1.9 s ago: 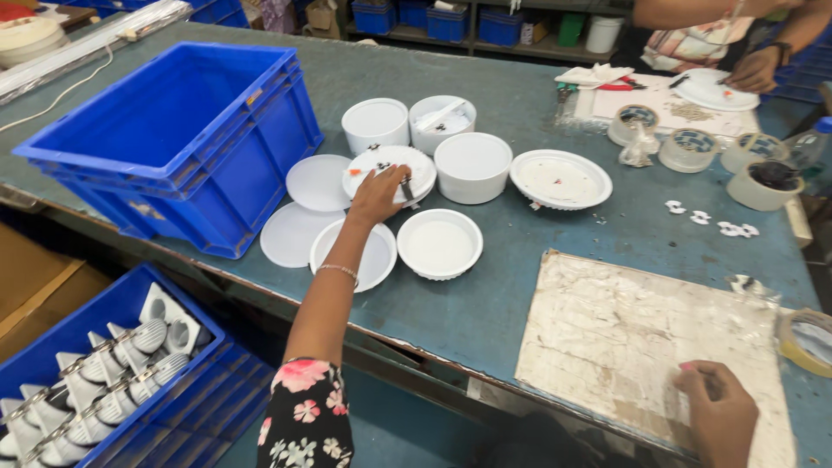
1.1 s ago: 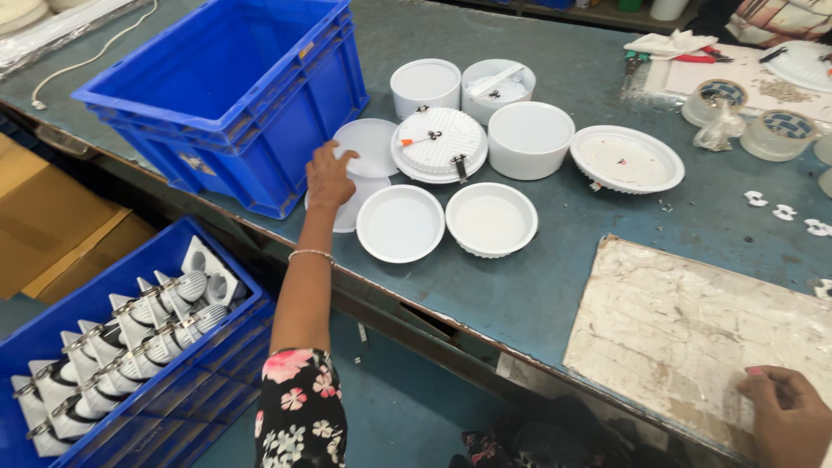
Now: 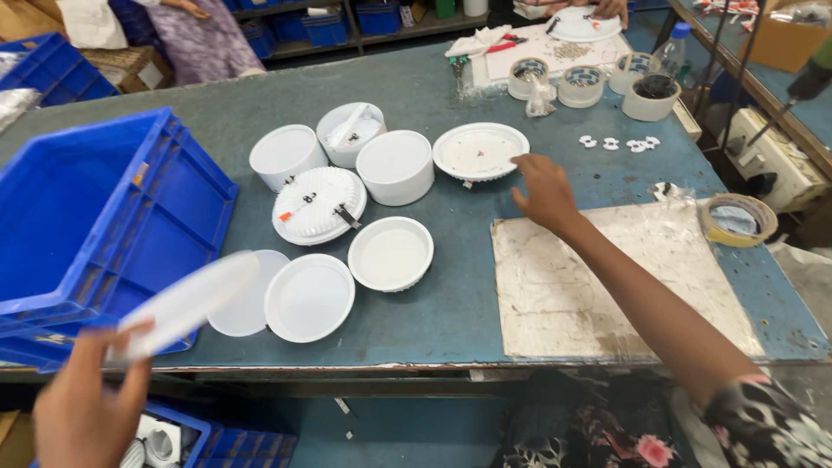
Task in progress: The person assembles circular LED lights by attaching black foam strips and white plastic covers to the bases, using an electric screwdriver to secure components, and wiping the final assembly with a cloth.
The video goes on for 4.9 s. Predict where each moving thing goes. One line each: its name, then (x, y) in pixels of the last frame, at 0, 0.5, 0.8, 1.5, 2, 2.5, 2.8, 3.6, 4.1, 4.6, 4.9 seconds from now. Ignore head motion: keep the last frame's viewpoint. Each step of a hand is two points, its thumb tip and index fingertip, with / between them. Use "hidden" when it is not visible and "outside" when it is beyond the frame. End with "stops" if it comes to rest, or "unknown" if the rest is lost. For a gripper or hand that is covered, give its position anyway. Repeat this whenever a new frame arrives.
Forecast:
translucent white round cover: (186, 306) (240, 465) (326, 437) (644, 410) (779, 397) (751, 432) (680, 397) (656, 358) (659, 323) (603, 315) (628, 321)
white round LED base with clips: (481, 151) (500, 161) (594, 295) (617, 317) (617, 317) (619, 300) (661, 325) (662, 326) (646, 300) (604, 315) (624, 314)
left hand: (150, 352)/(131, 337) outside/(176, 463) outside (606, 425)/(593, 399) (567, 343)/(537, 336) (582, 284)/(562, 294) (625, 334)/(618, 330) (662, 363)/(659, 307) (656, 331)/(642, 278) (570, 297)/(550, 264) (613, 321)/(579, 268)
right hand: (516, 194)/(517, 169) (519, 180)/(513, 171) (642, 347)/(628, 331) (706, 416)/(686, 385) outside outside (764, 432)/(769, 422) (685, 366)/(693, 344) (650, 321)/(684, 299) (662, 346)/(645, 324) (670, 340)/(669, 308)

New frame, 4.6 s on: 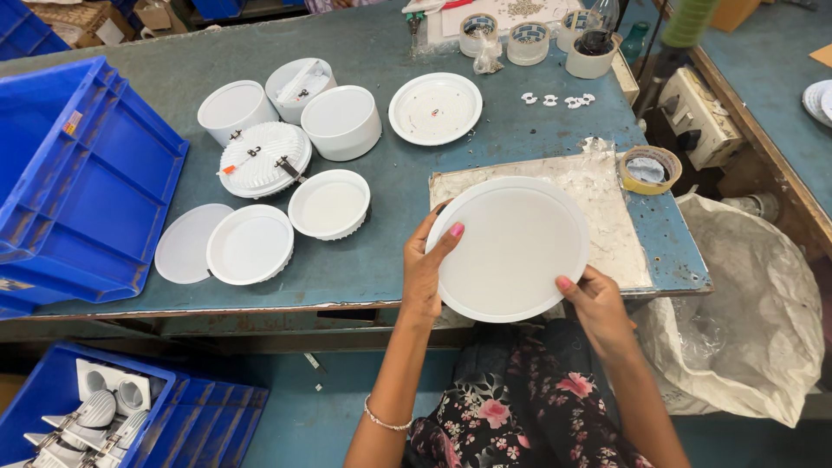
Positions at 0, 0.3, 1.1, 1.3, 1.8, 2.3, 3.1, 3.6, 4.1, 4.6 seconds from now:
translucent white round cover: (507, 250) (522, 252) (533, 301) (528, 299) (537, 293) (531, 295) (536, 287) (525, 283) (521, 277) (526, 272)
white round LED base with clips: (507, 250) (520, 246) (526, 284) (522, 282) (534, 277) (527, 276) (531, 272) (521, 270) (519, 266) (523, 260)
left hand: (465, 228)/(457, 201) (494, 245)/(475, 202) (526, 304)/(525, 234) (524, 302)/(513, 236) (521, 295)/(529, 249) (518, 301)/(527, 263) (524, 292)/(531, 255) (529, 284)/(531, 249) (541, 276)/(538, 240) (546, 274)/(538, 233)
right hand: (559, 278)/(552, 261) (562, 270)/(568, 245) (537, 247)/(545, 259) (531, 241)/(541, 259) (526, 231)/(543, 261) (480, 128)/(480, 126) (571, 197)/(564, 196) (559, 268)/(550, 270) (554, 267)/(548, 270) (550, 265)/(562, 262)

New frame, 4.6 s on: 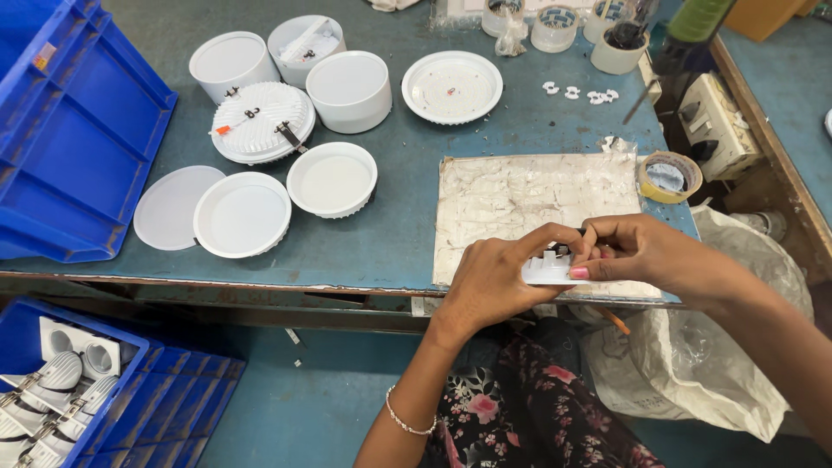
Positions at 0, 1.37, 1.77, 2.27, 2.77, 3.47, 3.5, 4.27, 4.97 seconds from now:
translucent white round cover: (553, 282) (550, 278) (550, 278) (553, 276) (550, 284) (527, 259) (528, 256) (522, 292) (523, 296)
white round LED base with clips: (549, 268) (546, 266) (548, 267) (549, 264) (547, 271) (519, 250) (518, 245) (524, 276) (525, 279)
green electric screwdriver: (692, 26) hidden (746, 267) (727, 255) (689, 263) outside outside outside (800, 199)
left hand: (575, 287)/(571, 242) (561, 281)/(561, 245) (564, 282)/(564, 242) (565, 282)/(565, 240) (559, 291)/(562, 247) (514, 276)/(465, 208) (506, 272)/(451, 207) (517, 298)/(513, 228) (517, 280)/(521, 246)

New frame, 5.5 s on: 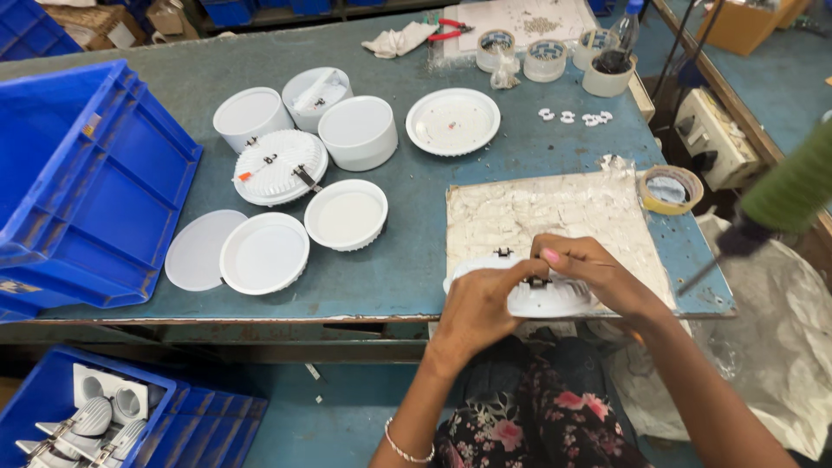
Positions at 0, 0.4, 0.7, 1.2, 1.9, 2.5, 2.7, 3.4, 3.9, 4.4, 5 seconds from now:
translucent white round cover: (538, 312) (531, 308) (529, 301) (531, 290) (528, 279) (549, 274) stops
white round LED base with clips: (534, 294) (525, 284) (523, 277) (525, 267) (525, 266) (547, 262) stops
green electric screwdriver: (789, 189) (789, 189) (789, 189) (789, 189) (789, 189) (789, 189) (789, 189) (789, 189) (789, 189) (714, 83) (693, 240)
left hand: (537, 300)/(545, 266) (523, 303)/(537, 273) (512, 298)/(528, 269) (519, 282)/(529, 260) (543, 270)/(536, 236) (558, 261)/(566, 229) (560, 256)/(566, 223) (560, 256)/(560, 223) (557, 262)/(563, 234) (553, 263)/(551, 233) (556, 262)/(554, 231)
right hand: (546, 248)/(543, 279) (515, 172)/(507, 180) (490, 144)/(492, 140) (495, 136)/(499, 143) (551, 272)/(542, 270) (572, 267)/(572, 268) (572, 260)/(575, 261) (571, 253)/(576, 254) (649, 71)/(724, 14) outside (781, 206)/(782, 234)

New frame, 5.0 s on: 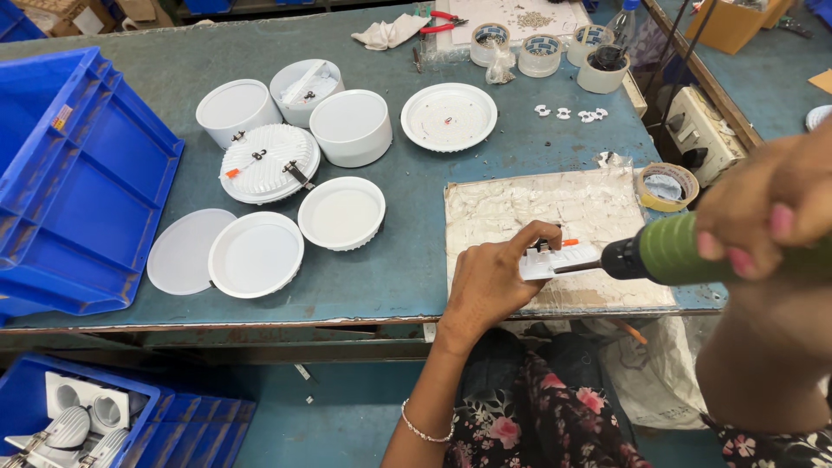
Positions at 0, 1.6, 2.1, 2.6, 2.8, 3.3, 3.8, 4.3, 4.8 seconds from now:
translucent white round cover: (546, 273) (543, 271) (544, 290) (426, 242) (323, 214) (265, 122) (280, 111) (280, 114) (280, 121)
white round LED base with clips: (543, 263) (540, 258) (540, 275) (425, 243) (322, 215) (266, 126) (282, 115) (281, 118) (280, 125)
green electric screwdriver: (702, 248) (754, 182) (809, 207) hidden hidden hidden hidden hidden hidden
left hand: (555, 266)/(554, 235) (551, 263)/(543, 236) (533, 291)/(517, 228) (395, 269)/(369, 246) (274, 252)/(283, 237) (218, 140)/(240, 137) (244, 116)/(256, 122) (245, 97)/(247, 102) (205, 228)/(178, 223)
right hand: (791, 215)/(790, 243) (800, 139)/(721, 128) outside (671, 196)/(678, 186) (565, 237)/(579, 226) (557, 237)/(570, 231) (556, 235)/(569, 230) (556, 234)/(569, 235) (556, 238)/(568, 236)

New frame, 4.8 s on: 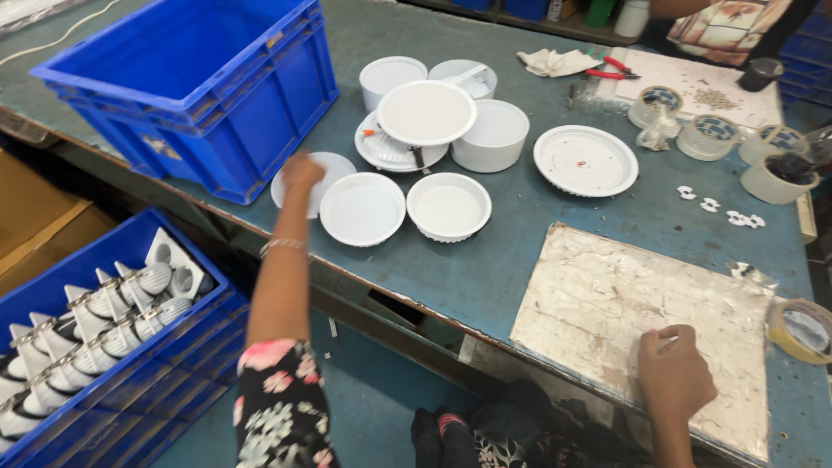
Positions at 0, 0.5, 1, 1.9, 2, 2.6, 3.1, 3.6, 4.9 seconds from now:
translucent white round cover: (316, 185) (312, 187) (306, 182) (159, 279) (151, 285) (420, 271) (687, 435) outside (706, 441)
white round LED base with clips: (585, 161) (585, 161) (585, 161) (583, 166) (583, 163) (635, 340) (645, 353) (645, 353) (721, 385)
left hand: (326, 183)/(309, 171) (306, 221)/(302, 218) (283, 192)/(280, 185) (159, 257)/(148, 259) (155, 264)/(143, 265) (355, 313)/(348, 301) (581, 428)/(580, 419) (580, 353)/(548, 342) (699, 408)/(732, 369)
right hand: (651, 335)/(665, 339) (650, 335)/(660, 339) (653, 340)/(662, 345) (573, 204)/(593, 195) (577, 194)/(598, 186) (649, 419)/(664, 401) outside/(744, 437) outside outside

